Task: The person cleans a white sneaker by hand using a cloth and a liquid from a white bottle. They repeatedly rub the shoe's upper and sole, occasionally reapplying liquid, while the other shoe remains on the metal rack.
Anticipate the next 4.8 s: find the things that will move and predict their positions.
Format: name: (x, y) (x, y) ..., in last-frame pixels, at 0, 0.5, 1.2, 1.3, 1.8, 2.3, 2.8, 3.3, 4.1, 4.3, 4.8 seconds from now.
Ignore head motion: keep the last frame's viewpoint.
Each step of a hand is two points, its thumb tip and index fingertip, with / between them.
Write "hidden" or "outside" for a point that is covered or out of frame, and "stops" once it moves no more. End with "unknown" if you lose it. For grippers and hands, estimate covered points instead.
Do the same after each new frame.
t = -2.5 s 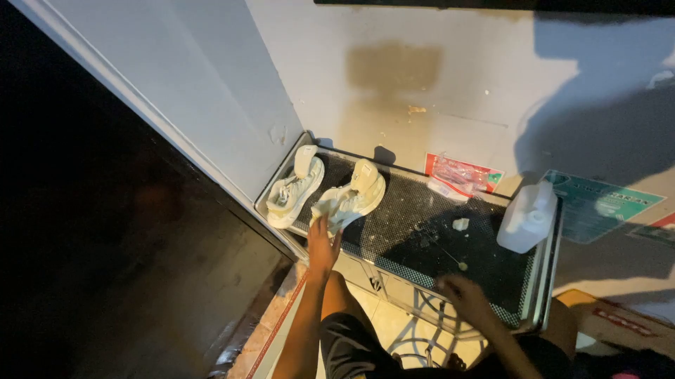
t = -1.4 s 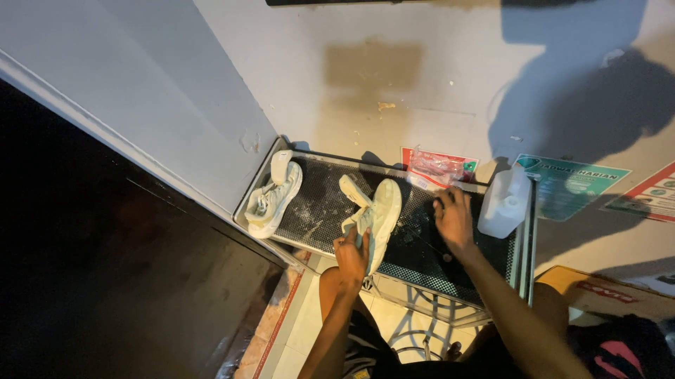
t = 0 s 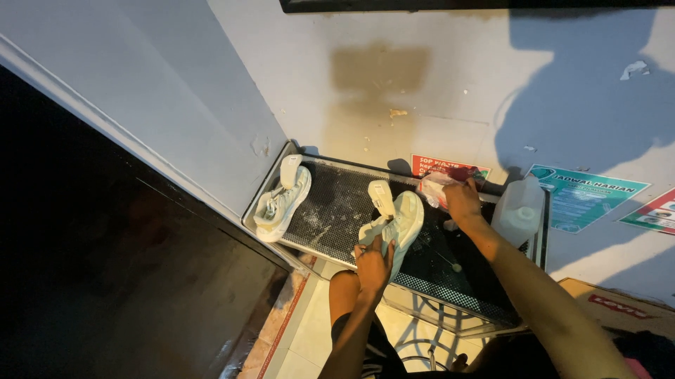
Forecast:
small white cloth pad: hidden hidden hidden hidden hidden (433, 219) (411, 233) (411, 232) (410, 235) stops
clear plastic bag with red stripe: (443, 187) (442, 192) (445, 186) (445, 184) (443, 178) (455, 177) stops
left hand: (395, 241)/(383, 240) (397, 243)/(386, 240) (397, 244)/(385, 243) (398, 244)/(384, 241) (398, 245)/(384, 243) (401, 241)/(386, 226) (413, 242)/(406, 233) (406, 234)/(403, 227) (408, 236)/(406, 230) stops
right hand: (448, 195)/(448, 197) (456, 193)/(452, 198) (454, 189)/(451, 191) (451, 189)/(449, 187) (454, 179)/(455, 174) (431, 217)/(436, 215) (412, 230)/(412, 232) (414, 233)/(409, 231) (410, 235)/(412, 226) (411, 237)/(413, 229) (412, 238)/(411, 232)

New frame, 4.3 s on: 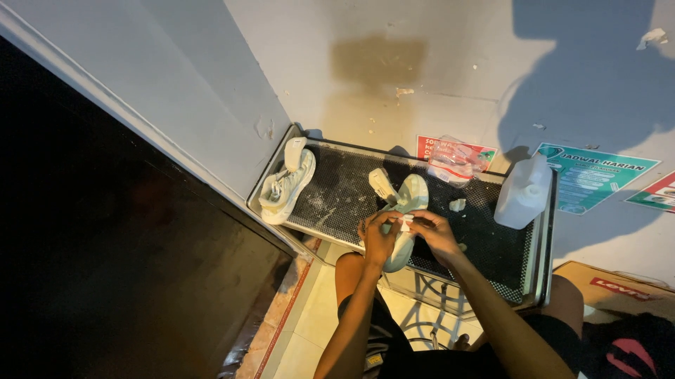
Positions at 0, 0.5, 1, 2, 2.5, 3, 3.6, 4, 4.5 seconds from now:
white sneaker: (403, 216) (404, 216) (405, 217) (411, 220) (412, 221) (414, 221) (413, 222) (410, 222) (398, 235)
white plastic jerrycan bottle: (523, 193) (523, 193) (523, 193) (523, 193) (523, 193) (523, 193) (529, 192) (523, 191) (412, 202)
small white cloth pad: (406, 222) (408, 222) (406, 218) (458, 206) (537, 192) (538, 193) (537, 196) (552, 194) hidden
left hand: (403, 221)/(402, 217) (404, 220)/(402, 217) (400, 221)/(399, 214) (410, 230)/(413, 221) (413, 230)/(416, 223) (413, 231)/(416, 224) (412, 232)/(415, 226) (408, 230)/(411, 225) (402, 234)/(402, 228)
right hand: (406, 221)/(408, 213) (407, 222)/(405, 216) (405, 220)/(407, 210) (456, 211)/(461, 204) (540, 199)/(540, 190) (537, 199)/(541, 191) (505, 207)/(544, 192) (509, 208)/(551, 193) (452, 206)/(439, 207)

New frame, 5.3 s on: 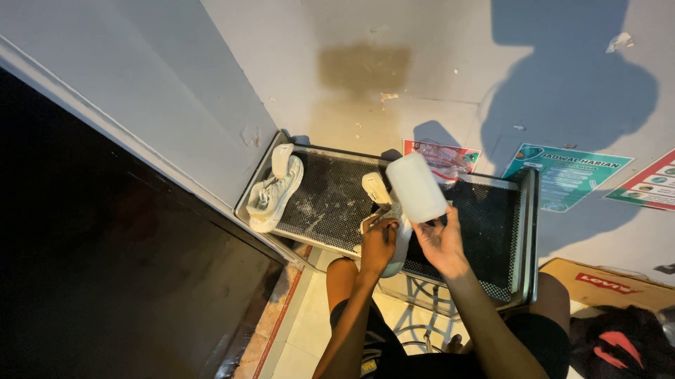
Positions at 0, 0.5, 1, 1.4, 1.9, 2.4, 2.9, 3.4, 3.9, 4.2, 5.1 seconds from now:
white sneaker: (393, 223) (394, 234) (393, 227) (393, 225) (393, 224) (394, 223) (393, 222) (395, 220) (397, 217) (396, 219) (392, 203)
white plastic jerrycan bottle: (417, 188) (411, 191) (425, 181) (411, 189) (413, 186) (427, 177) (414, 189) (443, 178) (495, 183) (491, 189) (486, 187)
small white cloth pad: hidden (462, 191) (476, 176) (472, 177) (467, 178) (462, 178) (478, 177) (495, 176) (514, 181) (504, 189) (413, 222)
left hand: (393, 224)/(398, 222) (393, 227)/(393, 225) (389, 229)/(397, 224) (389, 228)/(396, 223) (388, 229)/(396, 223) (389, 230)/(397, 224) (389, 228)/(397, 222) (389, 229)/(397, 224) (389, 229)/(397, 223) (391, 225)/(376, 209) (391, 222)/(380, 230)
right hand: (446, 203)/(434, 211) (444, 192)/(461, 190) (441, 184)/(480, 172) (440, 197)/(432, 209) (443, 196)/(434, 210) (423, 198)/(457, 176) (448, 194)/(440, 207) (459, 185)/(502, 174) (484, 191)/(512, 175) (495, 188)/(505, 187) (411, 226)/(412, 221)

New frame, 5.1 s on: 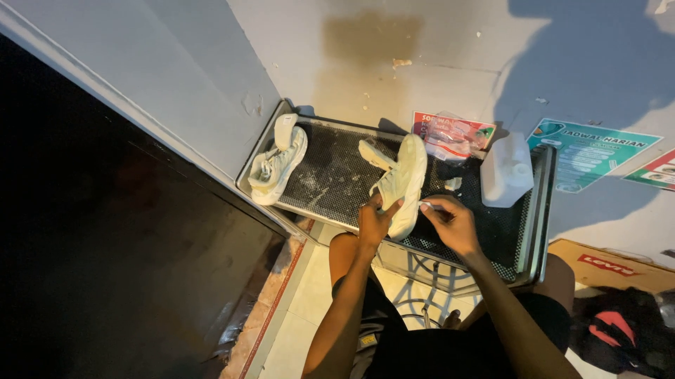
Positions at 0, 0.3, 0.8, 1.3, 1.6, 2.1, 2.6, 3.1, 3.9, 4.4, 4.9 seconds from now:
small white cloth pad: (424, 204) (412, 215) (411, 216) (411, 215) (413, 211) (415, 210) (414, 211) (416, 210) (416, 211) (415, 213) (413, 217)
left hand: (400, 203)/(387, 211) (405, 204)/(384, 197) (404, 208)/(389, 217) stops
right hand: (421, 209)/(422, 203) (411, 217)/(409, 210) (410, 218)/(408, 215) (409, 221)/(406, 217) (412, 220)/(410, 213) (413, 215)/(411, 210) (412, 216)/(410, 213) (415, 214)/(412, 212) (417, 213)/(415, 212) (416, 215)/(415, 214) (414, 218)/(412, 216)

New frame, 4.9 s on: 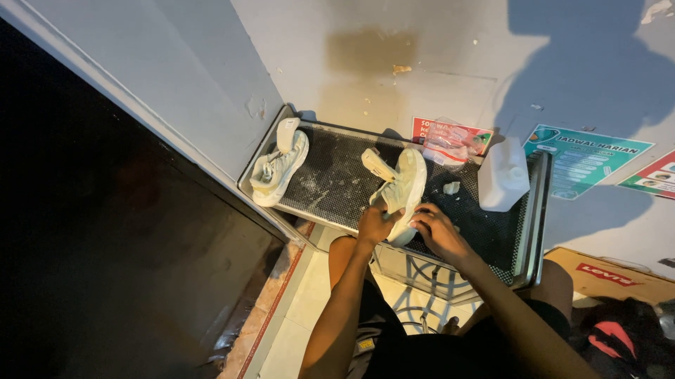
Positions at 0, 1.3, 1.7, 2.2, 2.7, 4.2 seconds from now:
right hand: (413, 224)/(411, 223) (418, 214)/(418, 205) (416, 224)/(415, 219) (415, 224)/(414, 219) (414, 224)/(413, 220) (408, 234)/(403, 228)

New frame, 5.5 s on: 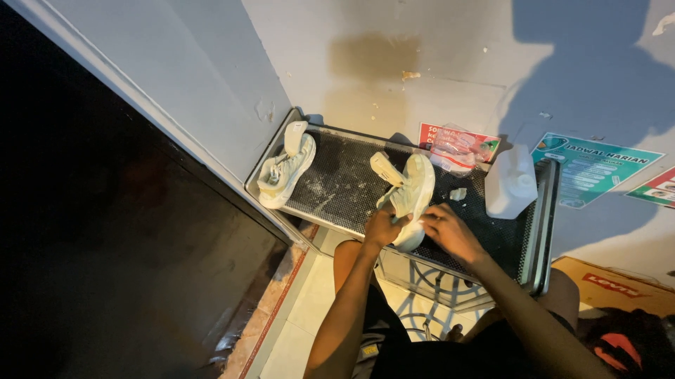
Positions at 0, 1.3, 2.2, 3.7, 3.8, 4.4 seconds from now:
small white cloth pad: (422, 219) (414, 224) (417, 222) (406, 230) (412, 223) (413, 226)
right hand: (424, 226)/(423, 227) (423, 232)/(414, 230) (422, 225)/(414, 223) (407, 237)/(404, 233) (414, 229)/(410, 225) (412, 232)/(410, 229)

